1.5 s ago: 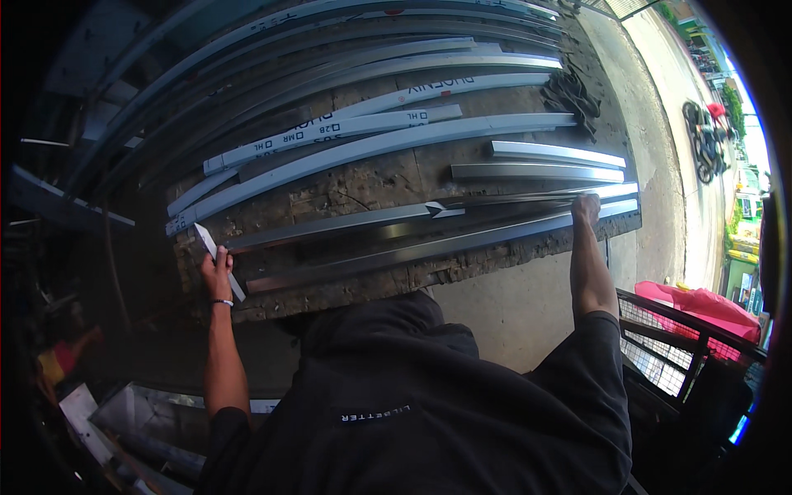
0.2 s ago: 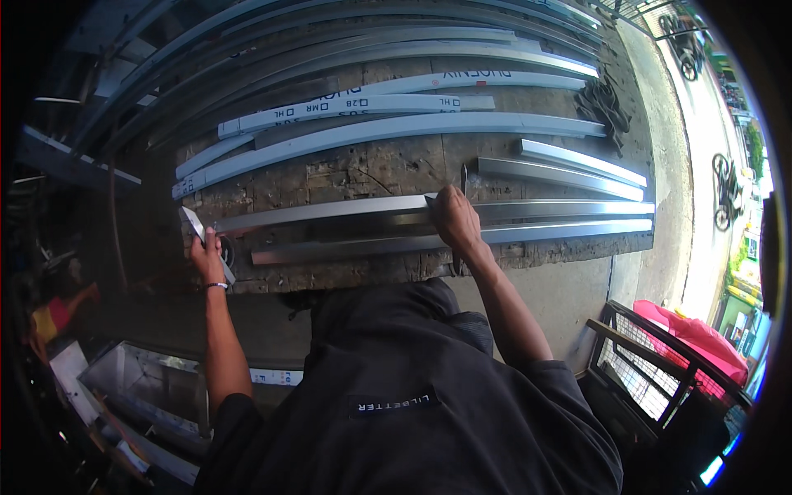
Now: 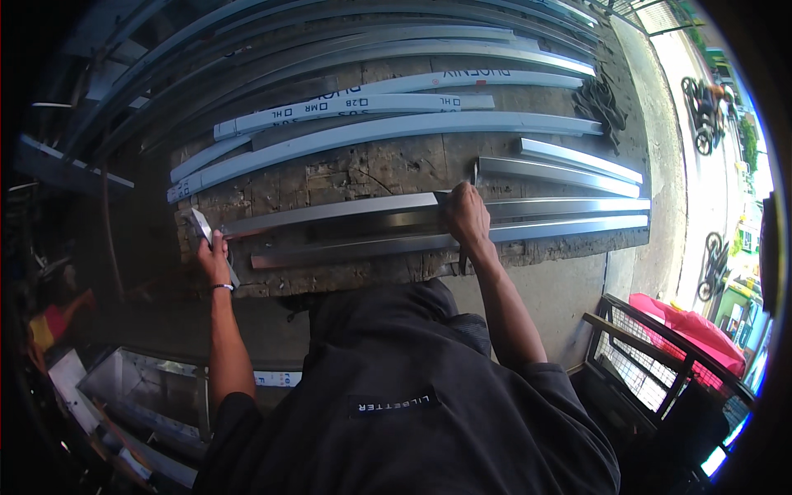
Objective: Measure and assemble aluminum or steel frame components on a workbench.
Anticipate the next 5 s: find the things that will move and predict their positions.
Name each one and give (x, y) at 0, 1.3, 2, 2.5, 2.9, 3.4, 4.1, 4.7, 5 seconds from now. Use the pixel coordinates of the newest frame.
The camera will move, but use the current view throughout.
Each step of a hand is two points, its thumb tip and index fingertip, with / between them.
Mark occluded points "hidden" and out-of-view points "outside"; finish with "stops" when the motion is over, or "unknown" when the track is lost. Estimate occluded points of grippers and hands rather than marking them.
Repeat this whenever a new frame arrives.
pointed steel blade: (212, 245) (190, 243) (141, 234) (57, 282) (285, 167) (493, 136) (374, 207) (352, 305) (296, 345)
bare shiny steel square tube: (332, 209) (317, 210) (289, 197) (273, 166) (545, 159) (576, 162) (352, 115) stops
long dark strip of protective film: (470, 210) (547, 209) (469, 208) (469, 208) (469, 208) (469, 208) (484, 202) (355, 328) (265, 324)
left hand: (215, 229)/(219, 237) (193, 229)/(196, 239) (141, 218)/(150, 220) (55, 247)/(63, 228) (432, 153)/(428, 158) (498, 145)/(488, 144) (392, 205)/(390, 211) (372, 308)/(378, 305) (288, 329)/(293, 331)
right hand: (450, 197)/(457, 196) (566, 200)/(561, 201) (326, 218)/(330, 202) (356, 182)/(373, 154) (579, 177)/(587, 161) (599, 180)/(601, 162) (471, 204)/(465, 184) (377, 264)/(377, 269) (320, 298)/(315, 299)

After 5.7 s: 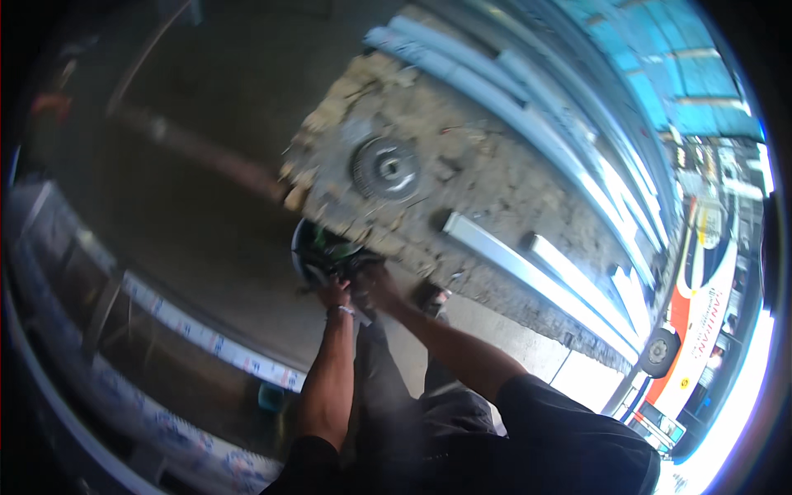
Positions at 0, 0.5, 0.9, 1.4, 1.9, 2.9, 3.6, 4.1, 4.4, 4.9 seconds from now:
pointed steel blade: (350, 307) (376, 268) (361, 297) (365, 322) (511, 178) (555, 210) (546, 236) (546, 236) (542, 230) (548, 235)
square tube with white printed film: (563, 111) (563, 111) (602, 165) (612, 182) (581, 271) (604, 286) (628, 300) (623, 296) stops
left hand: (382, 268)/(380, 268) (390, 240)/(388, 245) (372, 279)/(368, 288) (378, 309)/(381, 313) (537, 182)/(521, 200) (559, 223)/(533, 227) (546, 235)/(527, 237) stops
right hand: (400, 271)/(407, 261) (547, 292)/(547, 282) (624, 198)/(635, 186) (643, 216)/(654, 207) (612, 322)/(628, 307) (581, 263)/(597, 235) (581, 262)/(604, 245) (580, 265)/(593, 244) (580, 262)/(590, 250) (582, 261)/(592, 252)

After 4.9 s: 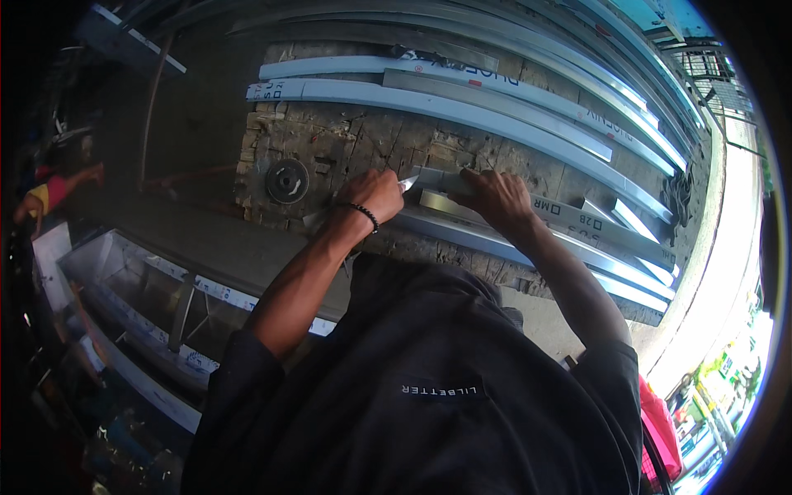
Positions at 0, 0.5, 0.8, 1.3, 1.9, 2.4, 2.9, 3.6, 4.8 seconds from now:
square tube with white printed film: (544, 207) (545, 211) (545, 211) (542, 214) stops
left hand: (398, 184)/(387, 192) (396, 192)/(384, 200) (396, 191)/(385, 198) (397, 199)/(386, 208) (402, 184)/(392, 194) (415, 192)/(404, 203) (409, 198)/(397, 209) stops

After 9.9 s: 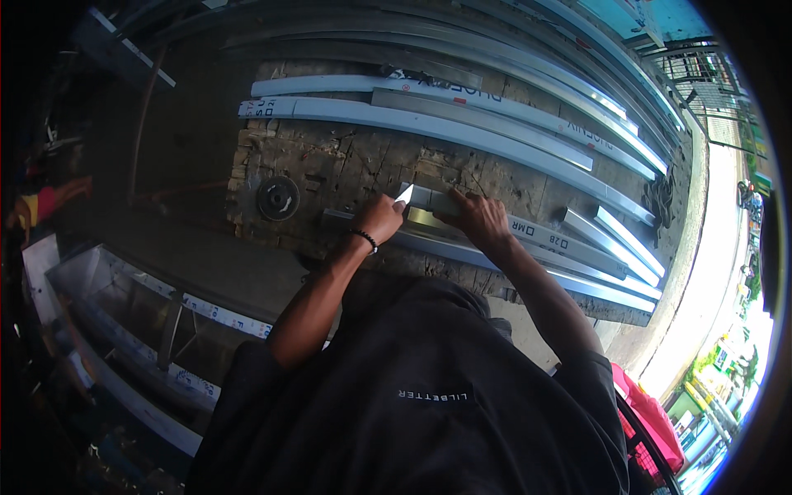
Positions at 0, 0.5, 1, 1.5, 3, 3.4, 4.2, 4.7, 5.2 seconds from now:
pointed steel blade: (403, 197) (405, 195) (347, 161) (336, 165) (347, 180) (353, 183) (355, 196) (367, 204) (366, 201)
square tube with white printed film: (521, 228) (520, 227) (473, 207) (467, 211) (465, 217) (469, 218) (465, 219) (486, 229) (484, 232)
left hand: (403, 199)/(392, 213) (404, 199)/(392, 212) (359, 164)/(357, 190) (359, 172)/(362, 196) (362, 190)/(360, 214) (366, 191)/(371, 204) (369, 202)/(370, 218) (373, 207)/(373, 213) (373, 212)/(375, 213)
right hand: (439, 215)/(452, 196) (439, 214)/(452, 194) (413, 209)/(428, 183) (375, 190)/(380, 184) (385, 198)/(398, 196) (381, 201)/(385, 201) (380, 205)/(395, 210) (397, 193)/(393, 187) (386, 199)/(390, 199)

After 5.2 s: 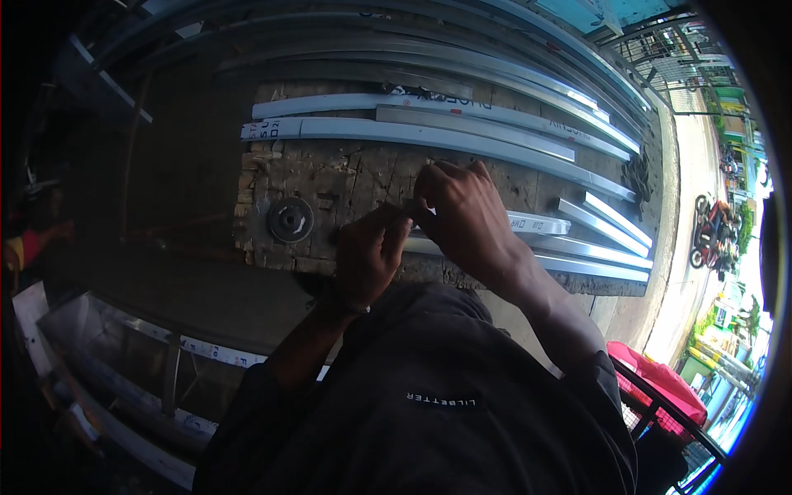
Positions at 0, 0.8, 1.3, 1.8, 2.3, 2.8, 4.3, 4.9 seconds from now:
pointed steel blade: (396, 209) (396, 204) (398, 186) (360, 179) (360, 164) (362, 162) (343, 185) (338, 226)
square tube with white printed film: (510, 222) (504, 217) (498, 214) (481, 204) (476, 202) (480, 201) (463, 203) (470, 227)
small scrap of protective film: hidden (423, 205) (440, 205) (448, 214) (426, 219) hidden hidden hidden
left hand: (406, 218)/(407, 219) (407, 206)/(398, 223) (398, 193)/(390, 208) (373, 182)/(367, 206) (376, 172)/(369, 199) (378, 171)/(371, 194) (357, 196)/(349, 201) (349, 233)/(340, 241)
right hand: (418, 203)/(422, 203) (428, 207)/(430, 208) (454, 210)/(456, 212) (448, 222)/(443, 214) (415, 216)/(424, 204) (425, 213)/(419, 203) (444, 226)/(443, 219) (464, 218)/(460, 219)

